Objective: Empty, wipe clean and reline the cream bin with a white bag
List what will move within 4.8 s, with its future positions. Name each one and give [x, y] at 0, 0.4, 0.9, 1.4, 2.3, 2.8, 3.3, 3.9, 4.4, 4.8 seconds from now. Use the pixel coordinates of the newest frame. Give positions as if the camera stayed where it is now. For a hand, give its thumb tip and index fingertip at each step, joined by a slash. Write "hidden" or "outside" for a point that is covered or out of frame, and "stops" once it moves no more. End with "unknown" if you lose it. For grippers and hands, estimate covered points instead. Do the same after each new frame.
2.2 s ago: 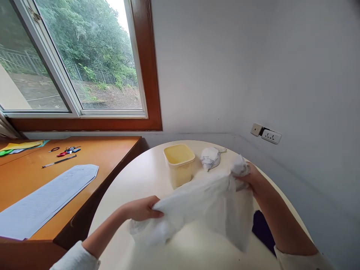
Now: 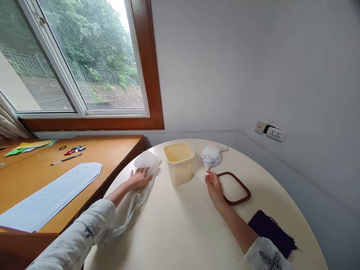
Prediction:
white plastic bag with twisted handles: [211, 156] [211, 156] [211, 156] [211, 156] [202, 172] [205, 178] [209, 182] [220, 197] [223, 201] [218, 200]
small cream plastic bin: [179, 163] [179, 163] [181, 161] [180, 164] [180, 168] [182, 170] stops
left hand: [152, 174]/[149, 167] [162, 149]/[159, 144] [173, 154]/[167, 143] [169, 158]/[167, 145] [167, 155]/[171, 147] [170, 155]/[175, 149] [172, 153]/[175, 150] [208, 180]/[212, 176] [217, 187]/[218, 190] [218, 179]/[213, 183]
right hand: [206, 179]/[207, 172] [216, 175]/[217, 170] [208, 167]/[215, 163] [208, 168]/[215, 163] [206, 154]/[207, 156] [198, 160]/[198, 157] [207, 164]/[207, 156] [230, 180]/[225, 167] [230, 183]/[228, 168] [222, 185]/[221, 177]

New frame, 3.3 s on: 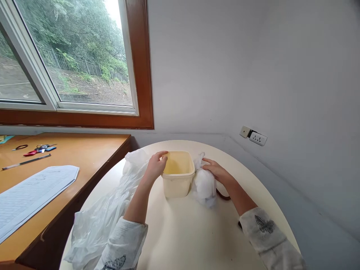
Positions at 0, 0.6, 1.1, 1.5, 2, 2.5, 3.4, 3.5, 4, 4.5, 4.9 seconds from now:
white plastic bag with twisted handles: [204, 184] [221, 201] [223, 206] [219, 205] [221, 204] [220, 207] [216, 203] [219, 205] [218, 207] [221, 198] [236, 195]
left hand: [167, 156]/[170, 152] [209, 185]/[212, 180] [215, 191]/[216, 193] [218, 183]/[212, 187] [215, 188]/[214, 186] [222, 187]/[219, 183] [215, 181]/[215, 183] [217, 184]/[218, 185] [214, 179]/[216, 184] [210, 181]/[212, 182] [230, 180]/[223, 164]
right hand: [202, 167]/[201, 159] [228, 183]/[221, 170] [230, 186]/[225, 171] [219, 188]/[218, 181] [223, 185]/[221, 186] [224, 185]/[221, 187] [222, 182]/[221, 184] [220, 183]/[220, 184] [218, 205]/[211, 184] [248, 176]/[242, 173] [250, 151]/[248, 149]

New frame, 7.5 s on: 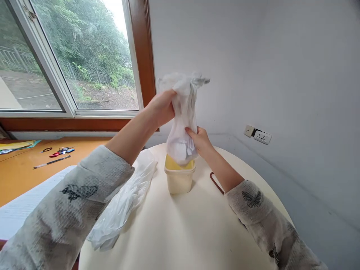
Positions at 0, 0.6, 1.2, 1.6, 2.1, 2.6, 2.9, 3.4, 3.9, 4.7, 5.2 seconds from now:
white plastic bag with twisted handles: [183, 121] [178, 147] [178, 150] [179, 143] [184, 146] [188, 139] [190, 139] [193, 142] [205, 142] [201, 142] [196, 149]
left hand: [183, 92]/[189, 90] [179, 140]/[179, 137] [179, 161]/[181, 150] [177, 136]/[174, 137] [161, 150]/[154, 152] [157, 136]/[153, 136] [151, 138]/[148, 139] [144, 139]/[138, 137] [175, 169]/[179, 166] [190, 138]/[192, 142] [184, 140]/[194, 140]
right hand: [186, 128]/[186, 129] [182, 154]/[181, 152] [180, 161]/[177, 152] [187, 134]/[185, 134] [209, 131]/[210, 129] [223, 121]/[226, 118] [232, 121]/[235, 119] [241, 123]/[246, 121] [247, 117]/[249, 117] [188, 151]/[190, 153] [191, 145]/[187, 137]

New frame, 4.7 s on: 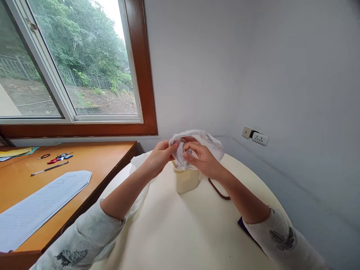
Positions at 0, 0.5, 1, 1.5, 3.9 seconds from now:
white plastic bag with twisted handles: [194, 146] [190, 153] [190, 150] [188, 139] [212, 183]
left hand: [183, 142]/[187, 146] [178, 144]/[188, 144] [175, 144]/[183, 147] [154, 125]/[163, 125] [197, 230]/[193, 244]
right hand: [181, 155]/[184, 158] [185, 150]/[182, 141] [197, 140]/[195, 137] [221, 123]/[221, 122] [210, 157]/[209, 159]

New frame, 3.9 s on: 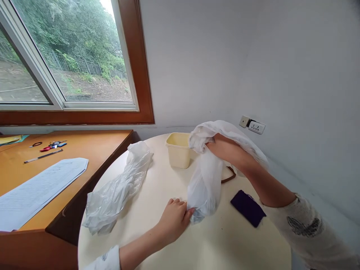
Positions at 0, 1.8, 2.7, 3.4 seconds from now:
white plastic bag with twisted handles: [208, 167] [201, 166] [181, 159] [183, 165]
left hand: [192, 208]/[189, 220] [159, 180]/[159, 186] unknown
right hand: [207, 141]/[205, 143] [215, 145]/[211, 143] [178, 151]/[180, 146] [200, 176]/[203, 174]

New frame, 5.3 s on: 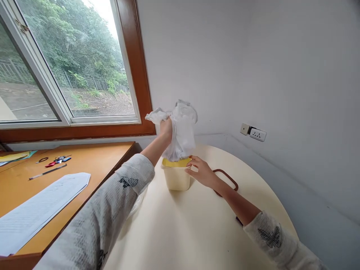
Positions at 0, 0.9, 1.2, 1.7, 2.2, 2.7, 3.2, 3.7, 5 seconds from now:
white plastic bag with twisted handles: [180, 133] [179, 149] [182, 149] [183, 151] [183, 153] [176, 148] [175, 147] [177, 151] [176, 173]
left hand: [176, 115]/[174, 116] [173, 150]/[170, 148] [179, 152]/[181, 153] [178, 152]/[179, 151] [183, 149]/[180, 147] [167, 135]/[166, 135] [146, 133]/[142, 132] [170, 158]/[167, 140] [161, 175]/[162, 177]
right hand: [187, 170]/[186, 169] [190, 156]/[188, 150] [189, 157]/[185, 154] [185, 156]/[186, 162] [190, 151]/[191, 147] [186, 147]/[186, 140] [197, 129]/[196, 128] [182, 142]/[183, 133] [201, 160]/[199, 161]

